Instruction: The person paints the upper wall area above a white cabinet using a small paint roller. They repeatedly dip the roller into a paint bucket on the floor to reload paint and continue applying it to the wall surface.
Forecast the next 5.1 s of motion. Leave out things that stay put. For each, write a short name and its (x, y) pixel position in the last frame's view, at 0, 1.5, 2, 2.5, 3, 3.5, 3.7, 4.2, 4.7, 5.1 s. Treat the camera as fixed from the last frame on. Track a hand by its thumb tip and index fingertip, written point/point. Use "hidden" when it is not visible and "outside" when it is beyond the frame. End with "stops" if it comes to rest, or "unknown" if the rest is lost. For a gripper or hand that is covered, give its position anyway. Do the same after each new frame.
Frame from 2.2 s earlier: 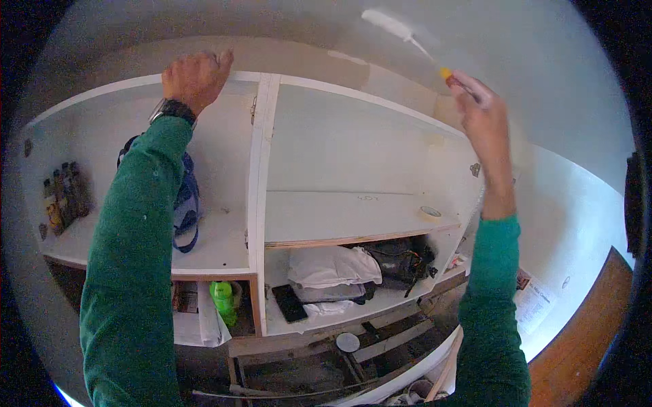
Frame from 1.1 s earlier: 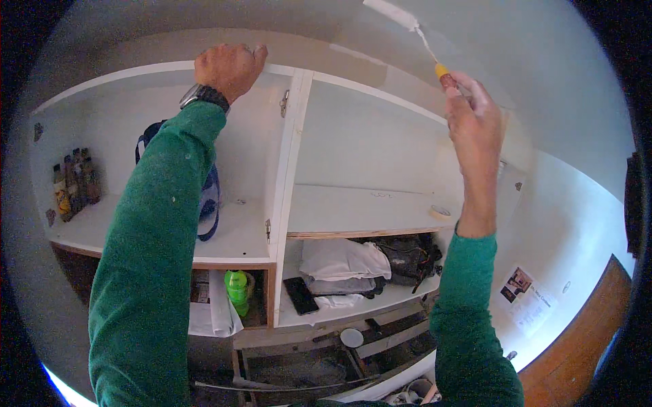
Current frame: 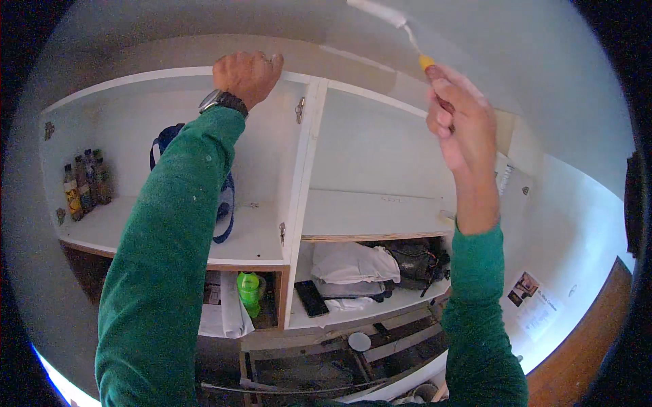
small paint roller with yellow and red handle: (414, 41) (449, 59) (365, 60) (471, 71) (398, 64) (434, 70) (497, 90) (413, 74) (463, 84) (489, 97)
left hand: (279, 58)/(255, 69) (275, 58)/(251, 70) (279, 56)/(255, 68) (270, 59)/(247, 65) (275, 55)/(251, 66) (267, 64)/(245, 64) (263, 57)/(242, 63) (265, 58)/(244, 61) (257, 56)/(236, 60) (244, 63)/(238, 52)
right hand: (442, 81)/(436, 75) (476, 109)/(474, 89) (381, 57)/(380, 58) (504, 122)/(494, 104) (417, 67)/(414, 68) (464, 95)/(456, 89) (528, 139)/(520, 123) (434, 77)/(427, 79) (492, 114)/(483, 108) (513, 131)/(505, 121)

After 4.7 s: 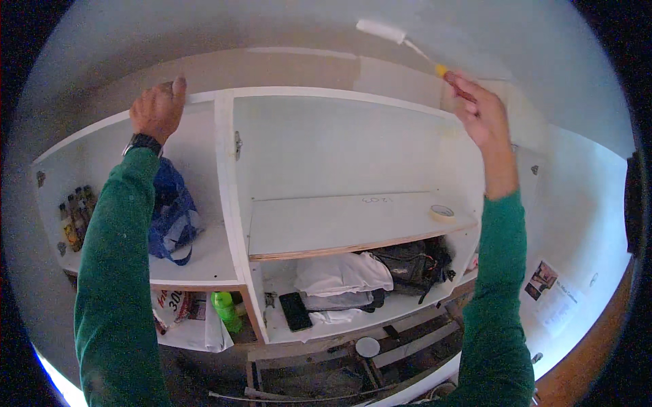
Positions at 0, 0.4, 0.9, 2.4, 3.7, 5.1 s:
small paint roller with yellow and red handle: (419, 51) (454, 59) (389, 63) (429, 65) (309, 65) (374, 78)
left hand: (181, 82)/(170, 89) (176, 91)/(172, 80) (186, 84)/(171, 92) (165, 94)/(170, 77) (189, 82)/(178, 89) (189, 75)/(178, 90)
right hand: (464, 80)/(453, 75) (496, 96)/(483, 85) (411, 64)/(406, 68) (462, 82)/(454, 81) (350, 60)/(343, 51) (411, 80)/(405, 73)

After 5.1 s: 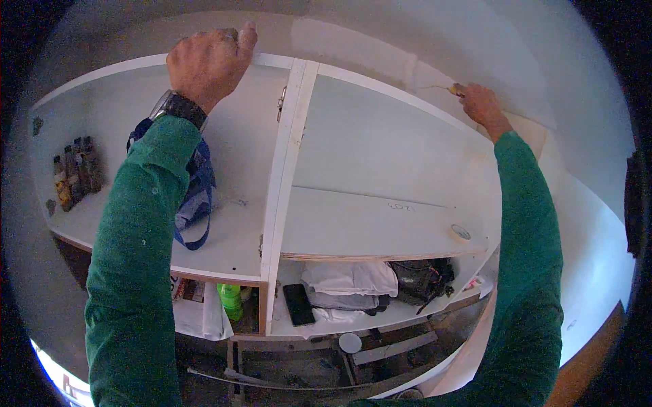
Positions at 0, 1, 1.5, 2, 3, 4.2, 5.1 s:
small paint roller with yellow and red handle: (428, 86) (403, 78) (371, 37) (334, 34) (443, 75) (373, 45) (462, 87)
left hand: (252, 29)/(227, 45) (250, 35)/(228, 49) (244, 39)/(223, 52) (236, 36)/(216, 49) (235, 36)/(215, 45) (232, 47)/(222, 42) (231, 43)/(218, 43)
right hand: (464, 100)/(459, 91) (437, 88)/(437, 81) (411, 71)/(408, 70) (362, 45)/(372, 49) (465, 80)/(474, 84) (401, 52)/(412, 53) (488, 110)/(488, 103)

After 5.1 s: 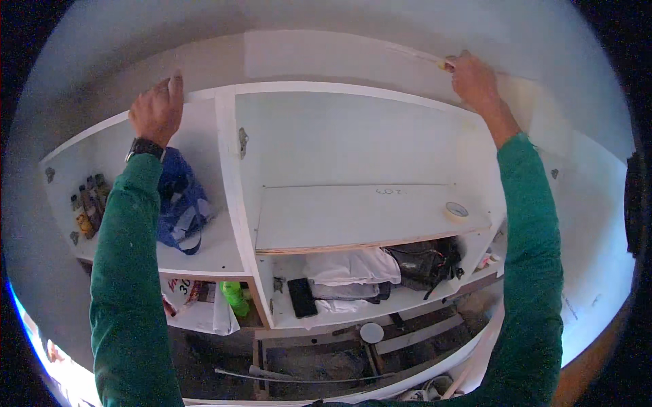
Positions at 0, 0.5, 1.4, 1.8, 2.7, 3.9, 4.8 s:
small paint roller with yellow and red handle: (423, 56) (398, 47) (413, 47) (520, 63) (470, 319) outside outside
left hand: (179, 82)/(172, 83) (185, 76)/(177, 86) (185, 76)/(177, 82) (191, 70)/(182, 77) (112, 203)/(121, 188) outside unknown
right hand: (457, 73)/(457, 66) (414, 58)/(417, 56) (435, 71)/(437, 66) (547, 149)/(554, 117) (384, 395)/(398, 385) outside outside

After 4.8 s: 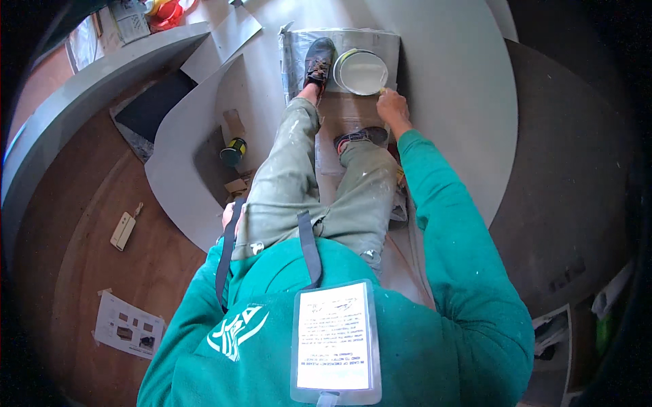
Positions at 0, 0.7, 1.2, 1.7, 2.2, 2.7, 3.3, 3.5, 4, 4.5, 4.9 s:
small paint roller with yellow and red handle: (379, 90) (377, 77) (375, 80) (375, 89) (374, 86) (374, 88) (389, 124) (388, 159) (415, 273) hidden hidden
left hand: (243, 207)/(237, 206) (247, 212)/(242, 211) (248, 213)/(243, 212) (249, 210)/(243, 209) (243, 205)/(236, 204) (239, 203)/(232, 199) (231, 193)/(220, 188) (225, 190)/(214, 183) (236, 69)/(235, 60) unknown
right hand: (383, 97)/(384, 97) (380, 90)/(381, 92) (376, 94)/(379, 95) (375, 105)/(377, 106) (373, 104)/(373, 100) (385, 121)/(384, 105) (398, 177)/(399, 160) (407, 213)/(402, 192) (427, 318)/(418, 292) outside unknown

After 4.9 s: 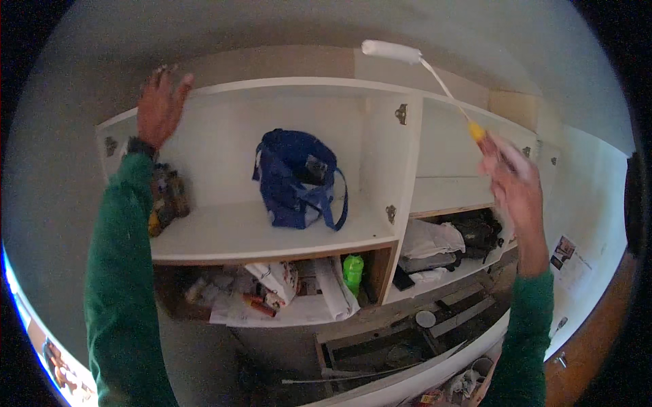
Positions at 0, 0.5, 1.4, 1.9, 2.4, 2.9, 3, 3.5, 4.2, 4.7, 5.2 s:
small paint roller with yellow and red handle: (442, 86) (383, 44) (421, 25) (351, 42) (346, 39) (341, 19) (325, 29) (306, 44) (297, 29) (300, 47) (371, 13)
left hand: (188, 89)/(170, 69) (195, 82)/(173, 88) (196, 78)/(184, 82) (187, 66)/(174, 75) (184, 74)/(174, 78) (184, 77)/(178, 77) (187, 74)/(178, 76) (187, 72)/(176, 79) (189, 70)/(179, 76) (186, 72)/(178, 77) (184, 76)/(181, 75)
right hand: (493, 153)/(488, 138) (401, 51)/(403, 57) (466, 57)/(456, 48) (362, 43)/(360, 44) (364, 52)/(359, 47) (380, 58)/(372, 43) (357, 46)/(350, 39) (315, 43)/(312, 40) (312, 50)/(310, 41) (312, 45)/(310, 39) (420, 54)/(414, 40)

